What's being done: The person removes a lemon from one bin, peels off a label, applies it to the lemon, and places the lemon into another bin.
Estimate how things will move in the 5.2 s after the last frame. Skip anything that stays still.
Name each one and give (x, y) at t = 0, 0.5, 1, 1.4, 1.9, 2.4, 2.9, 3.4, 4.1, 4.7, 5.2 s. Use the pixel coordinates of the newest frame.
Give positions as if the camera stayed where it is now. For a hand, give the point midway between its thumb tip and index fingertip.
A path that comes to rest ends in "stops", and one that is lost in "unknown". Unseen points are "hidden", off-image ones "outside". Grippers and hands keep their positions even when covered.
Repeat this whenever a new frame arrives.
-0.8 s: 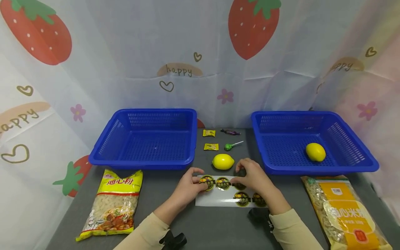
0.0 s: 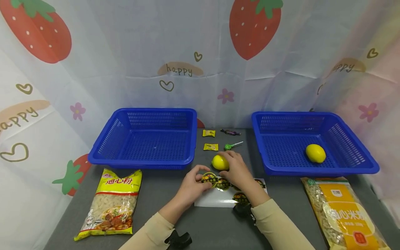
yellow lemon: (221, 162) (225, 168) (222, 176) (222, 179) (221, 178) (221, 178) (221, 177) (223, 176) stops
round black and gold sticker: (209, 181) (210, 175) (211, 175) (212, 176) (211, 176) (212, 175) (214, 176) (218, 175) (222, 175) (225, 176) (219, 175)
left hand: (209, 174) (209, 171) (212, 169) (212, 170) (212, 171) (213, 172) (212, 173) (212, 172) (213, 172) (213, 174) (218, 170)
right hand: (215, 160) (220, 160) (218, 164) (218, 165) (217, 168) (217, 168) (218, 167) (221, 167) stops

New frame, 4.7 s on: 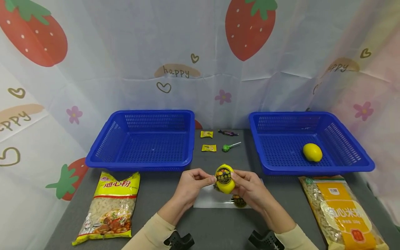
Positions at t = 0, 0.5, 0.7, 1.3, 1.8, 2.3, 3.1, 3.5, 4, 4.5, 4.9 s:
yellow lemon: (225, 178) (223, 178) (223, 180) (223, 179) (225, 182) (227, 181) (232, 182) (236, 181) (254, 174) (270, 159) (270, 154)
round black and gold sticker: (223, 176) (216, 177) (218, 179) (219, 178) (220, 182) (222, 181) (228, 182) (232, 181) (249, 170) (266, 154) (266, 148)
left hand: (211, 174) (216, 170) (217, 172) (216, 170) (218, 172) (220, 172) (224, 172) (228, 171) (245, 164) (261, 153) (261, 148)
right hand: (223, 169) (220, 168) (220, 169) (235, 159) (268, 144) (301, 142) (344, 150) (344, 154) stops

